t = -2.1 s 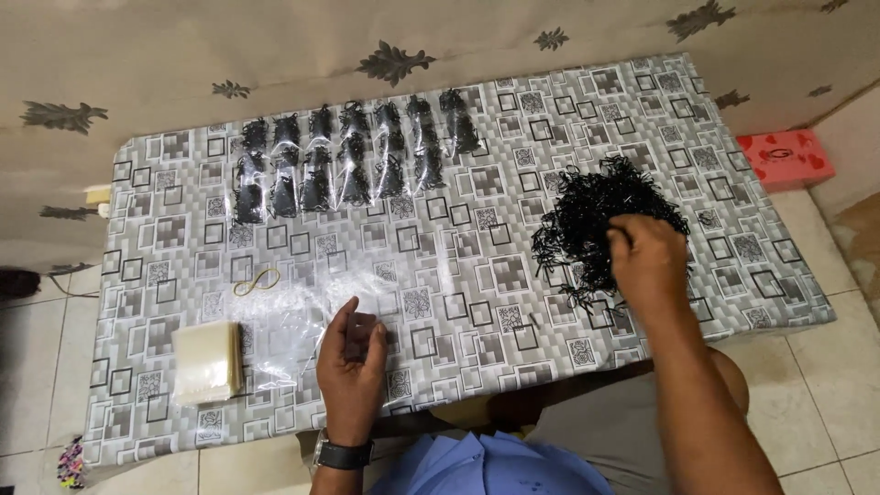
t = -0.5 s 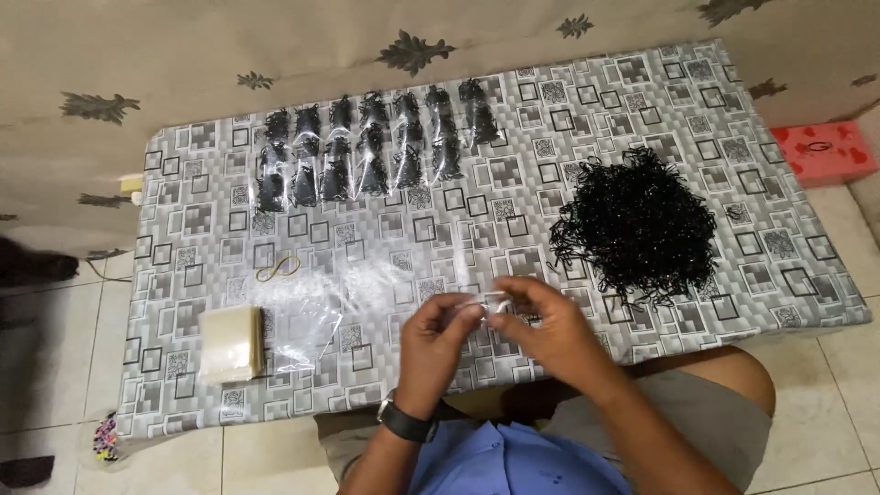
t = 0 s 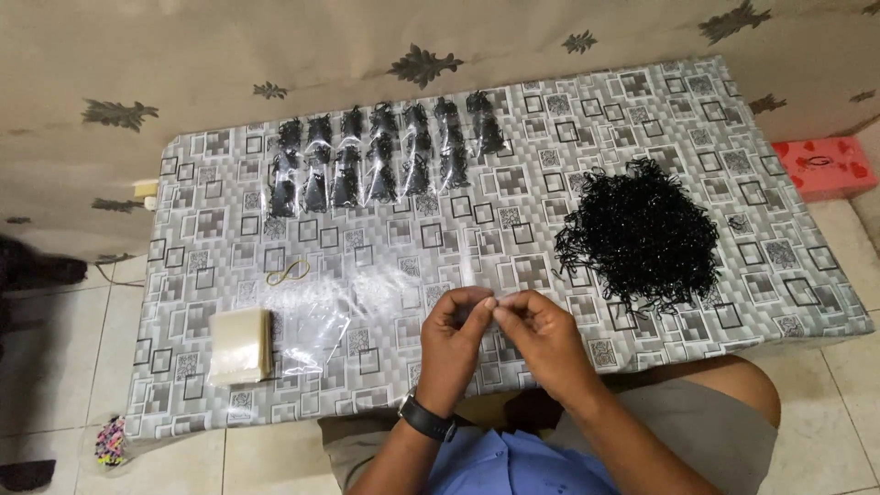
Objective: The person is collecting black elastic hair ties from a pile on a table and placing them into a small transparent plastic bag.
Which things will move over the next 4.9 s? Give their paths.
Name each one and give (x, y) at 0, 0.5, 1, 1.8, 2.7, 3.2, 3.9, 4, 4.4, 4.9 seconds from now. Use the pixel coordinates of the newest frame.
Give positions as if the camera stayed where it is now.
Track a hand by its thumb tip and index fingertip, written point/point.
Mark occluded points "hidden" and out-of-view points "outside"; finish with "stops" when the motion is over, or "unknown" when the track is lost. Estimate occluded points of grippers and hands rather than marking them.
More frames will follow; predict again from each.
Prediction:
small transparent plastic bag: (492, 308) (496, 308) (503, 314) (501, 314) (473, 284) (475, 282) (480, 277) stops
left hand: (491, 301)/(487, 293) (491, 302)/(491, 294) (488, 307)/(486, 296) (478, 303)/(491, 271) (499, 291)/(472, 247) (506, 287)/(481, 246) (508, 293)/(478, 245) (510, 293)/(480, 246) (509, 293)/(482, 245) (499, 289)/(474, 246)
right hand: (497, 311)/(495, 306) (531, 284)/(529, 270) (518, 307)/(522, 298) (524, 315)/(501, 313) (578, 251)/(593, 228) (599, 243)/(595, 229) (511, 258)/(507, 247) (510, 258)/(506, 248) (510, 259)/(501, 250) (575, 233)/(576, 214)

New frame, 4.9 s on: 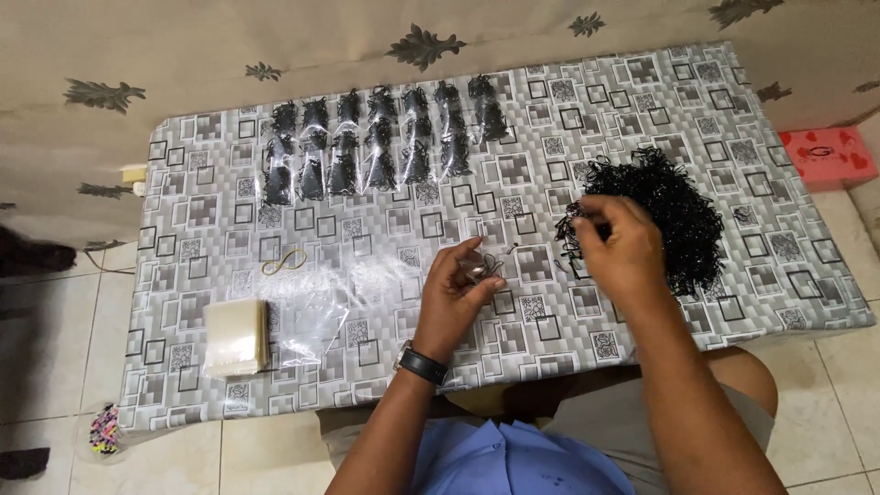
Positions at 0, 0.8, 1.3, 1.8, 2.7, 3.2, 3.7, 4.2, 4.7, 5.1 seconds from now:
right hand: (579, 224)/(580, 205) (544, 242)/(548, 223) (525, 242)/(519, 224) (533, 235)/(523, 223) (535, 243)/(519, 235) (520, 252)/(514, 239) (507, 271)/(500, 252) (509, 276)/(497, 256) (580, 251)/(585, 235) (628, 230)/(627, 225)

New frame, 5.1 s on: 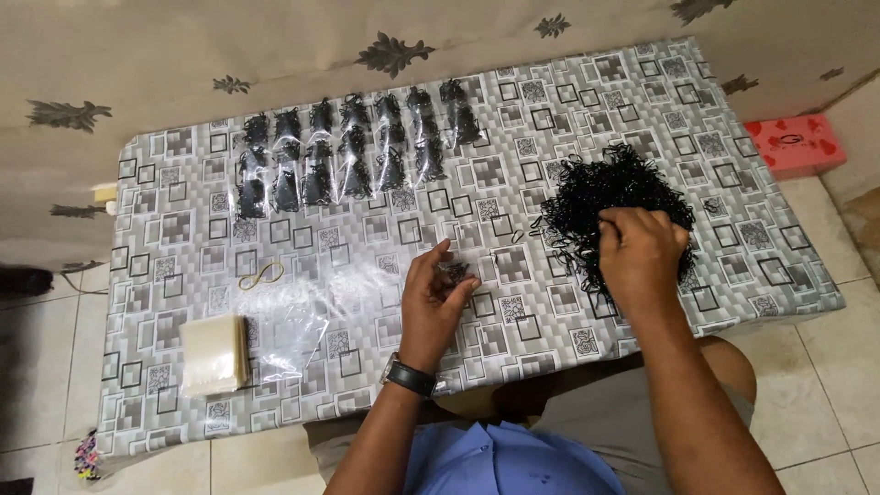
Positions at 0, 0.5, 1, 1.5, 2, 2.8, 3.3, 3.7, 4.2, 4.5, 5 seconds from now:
small transparent plastic bag: (452, 272) (451, 271) (452, 272) (455, 275) (461, 278) (465, 272) (462, 273) (464, 273) (469, 272) (467, 268) (434, 263)
left hand: (476, 282)/(444, 240) (473, 282)/(440, 241) (474, 282)/(442, 239) (478, 286)/(446, 241) (490, 292)/(460, 245) (489, 290)/(457, 244) (481, 288)/(450, 244) (485, 290)/(455, 243) (489, 292)/(460, 246) (489, 289)/(457, 243) (454, 274)/(415, 238)
right hand: (603, 226)/(601, 221) (534, 249)/(540, 229) (619, 224)/(617, 201) (622, 235)/(619, 221) (529, 240)/(533, 225) (508, 258)/(485, 253) (542, 244)/(540, 243) (609, 219)/(607, 207) (493, 253)/(492, 239) (496, 255)/(485, 247) (471, 276)/(451, 264)

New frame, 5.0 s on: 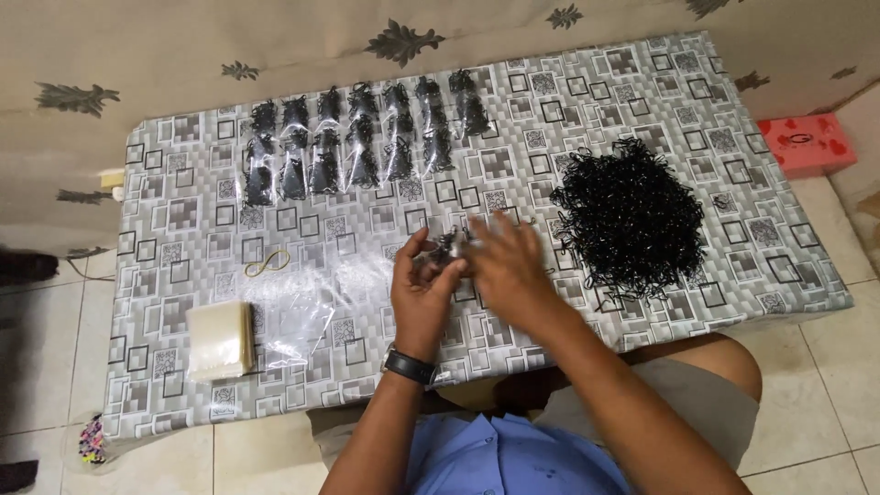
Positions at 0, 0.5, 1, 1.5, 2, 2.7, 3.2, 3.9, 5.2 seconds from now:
small transparent plastic bag: (443, 254) (445, 253) (451, 254) (460, 261) (472, 264) (476, 265) (467, 263) (468, 267) (486, 275)
left hand: (463, 265)/(424, 229) (469, 268)/(430, 229) (475, 273)/(439, 231) (482, 279)/(450, 235) (492, 286)/(465, 236) (489, 287)/(467, 239) (479, 281)/(469, 252) (483, 280)/(477, 264) (493, 292)/(492, 269)
right hand: (479, 268)/(460, 255) (565, 259)/(568, 240) (517, 265)/(503, 238) (611, 224)/(614, 215) (506, 249)/(503, 233) (503, 252)/(484, 245) (500, 285)/(498, 270) (560, 237)/(567, 217) (516, 252)/(500, 248)

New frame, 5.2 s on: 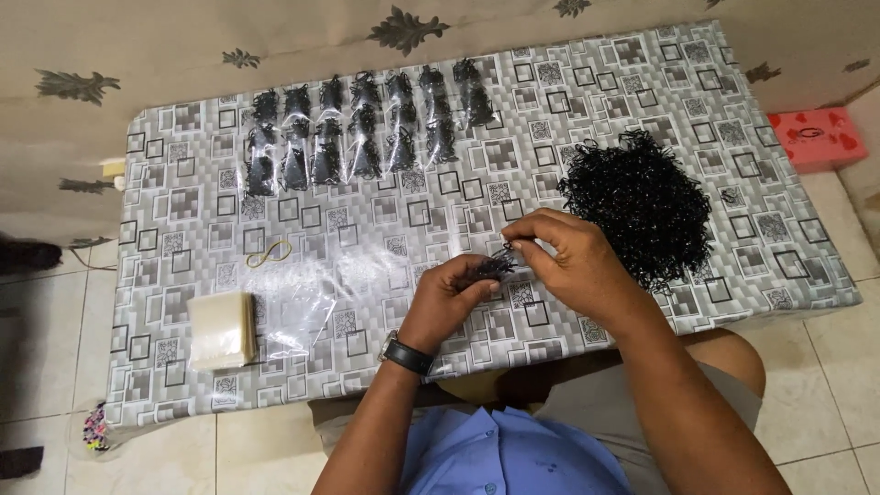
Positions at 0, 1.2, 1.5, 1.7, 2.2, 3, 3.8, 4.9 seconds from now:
small transparent plastic bag: (490, 267) (465, 256) (470, 255) (467, 256) (477, 262) (488, 268) (480, 267) (493, 272)
left hand: (496, 284)/(495, 261) (476, 264)/(474, 249) (479, 264)/(475, 253) (474, 265)/(472, 257) (493, 278)/(486, 253) (496, 287)/(496, 258) (493, 282)/(488, 260) (497, 292)/(497, 265)
right hand: (520, 243)/(503, 239) (509, 323)/(505, 262) (547, 257)/(548, 238) (496, 284)/(494, 275) (593, 224)/(592, 218) (516, 243)/(502, 241) (575, 265)/(571, 260) (504, 255)/(498, 252)

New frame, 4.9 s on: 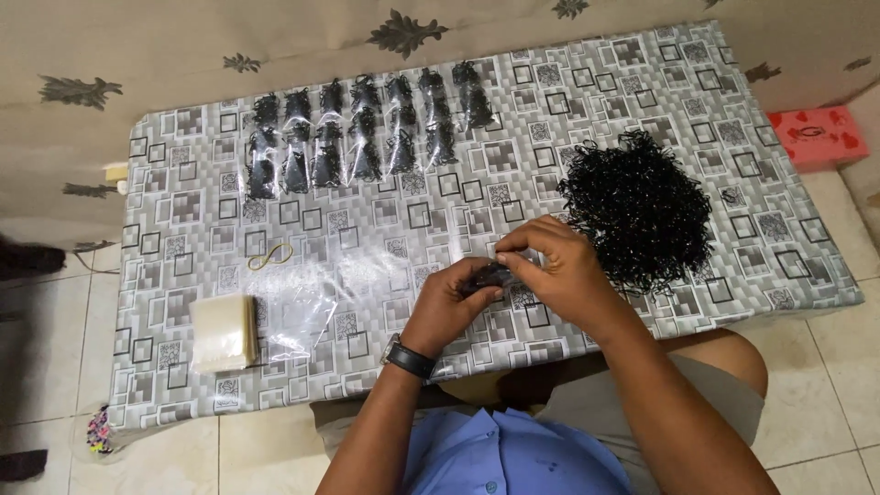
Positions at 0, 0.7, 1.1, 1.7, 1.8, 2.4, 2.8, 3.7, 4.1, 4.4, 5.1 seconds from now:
small transparent plastic bag: (495, 272) (490, 273) (489, 272) (482, 268) (486, 269) (479, 265) (481, 266) (498, 273) (492, 272) (458, 254) (444, 252)
left hand: (499, 293)/(499, 265) (499, 292)/(500, 263) (500, 293)/(499, 261) (495, 288)/(490, 258) (496, 290)/(493, 260) (490, 279)/(489, 260) (494, 277)/(493, 267) (499, 283)/(499, 274) (498, 281)/(498, 266) (467, 263)/(459, 246) (457, 258)/(451, 246)
right hand: (506, 255)/(500, 252) (516, 251)/(501, 253) (523, 257)/(491, 248) (535, 256)/(528, 233) (526, 264)/(505, 246) (553, 255)/(558, 238) (573, 239)/(568, 237) (511, 246)/(499, 240) (530, 242)/(513, 228) (520, 306)/(525, 281) (559, 247)/(557, 231)

